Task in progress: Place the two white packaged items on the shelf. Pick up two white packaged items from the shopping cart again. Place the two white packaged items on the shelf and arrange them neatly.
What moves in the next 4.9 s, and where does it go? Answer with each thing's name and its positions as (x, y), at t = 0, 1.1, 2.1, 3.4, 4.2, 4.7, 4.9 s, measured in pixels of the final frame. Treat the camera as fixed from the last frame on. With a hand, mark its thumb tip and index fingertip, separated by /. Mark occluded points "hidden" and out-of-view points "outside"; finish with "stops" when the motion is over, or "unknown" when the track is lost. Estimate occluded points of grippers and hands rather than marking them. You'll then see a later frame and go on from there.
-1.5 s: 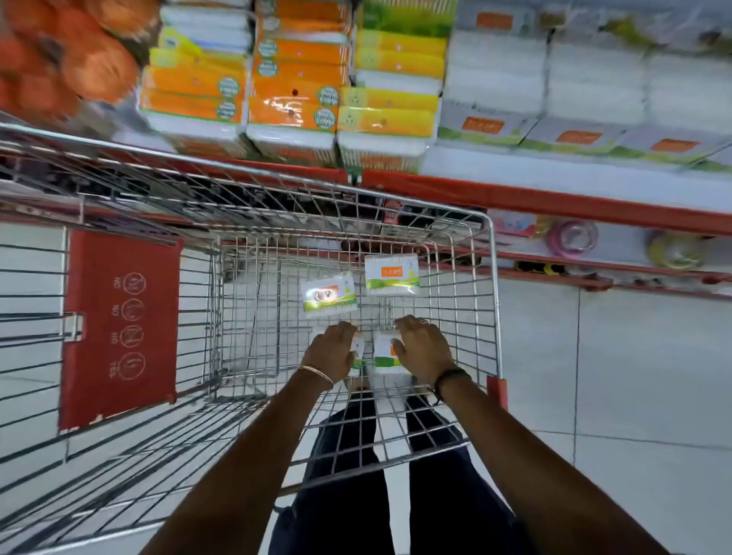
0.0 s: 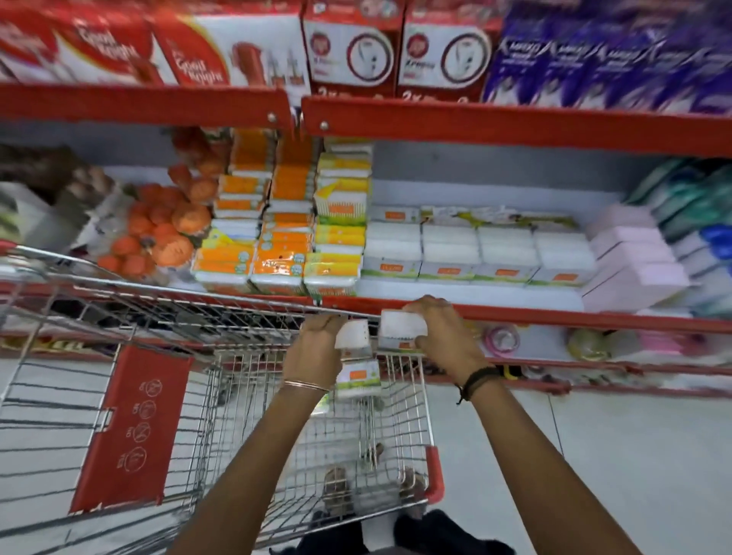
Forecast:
white tissue pack with orange and green label: (351, 338) (393, 276) (387, 277) stops
white tissue pack with orange and green label: (403, 330) (446, 279) stops
white tissue pack with orange and green label: (320, 403) hidden (313, 397) (317, 369) (488, 262) (539, 269) (529, 279)
white tissue pack with orange and green label: (358, 378) (358, 378) (354, 376) (363, 367) (551, 286) (583, 275) (572, 281)
left hand: (330, 351)/(343, 314) (379, 288)/(399, 267) (305, 406)/(295, 374) (291, 381)/(305, 349) (475, 274)/(485, 231) (522, 278)/(537, 244) (512, 286)/(528, 256)
right hand: (423, 340)/(404, 309) (465, 292)/(446, 268) (349, 386)/(352, 360) (369, 376)/(359, 345) (566, 302)/(555, 263) (596, 287)/(588, 254) (588, 291)/(575, 261)

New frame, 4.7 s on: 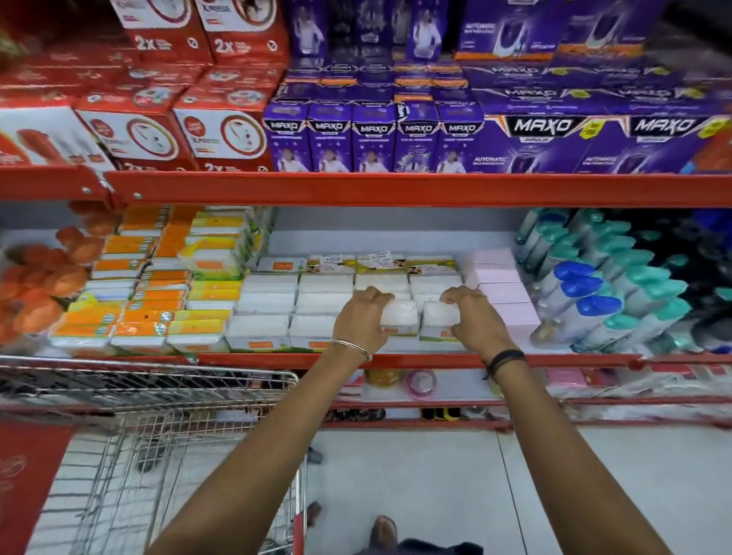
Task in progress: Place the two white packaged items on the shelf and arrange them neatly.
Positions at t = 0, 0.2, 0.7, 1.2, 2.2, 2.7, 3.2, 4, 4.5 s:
white tissue pack with orange and green label: (313, 332) (313, 332) (313, 332) (313, 332) (324, 331) (329, 329) stops
white tissue pack with orange and green label: (396, 317) (396, 325) (392, 324) (386, 325) (378, 325) stops
left hand: (375, 328)/(390, 293) (374, 335)/(391, 304) (380, 336)/(388, 311) (385, 315)/(380, 333) (260, 324)/(252, 355) (269, 320)/(254, 343) (266, 325)/(263, 338) (298, 311)/(294, 287) (320, 307)/(319, 281)
right hand: (452, 332)/(443, 300) (451, 336)/(439, 306) (446, 334)/(444, 310) (444, 322)/(441, 335) (315, 334)/(317, 336) (314, 323)/(324, 334) (319, 323)/(321, 335) (314, 311)/(338, 285) (376, 302)/(390, 280)

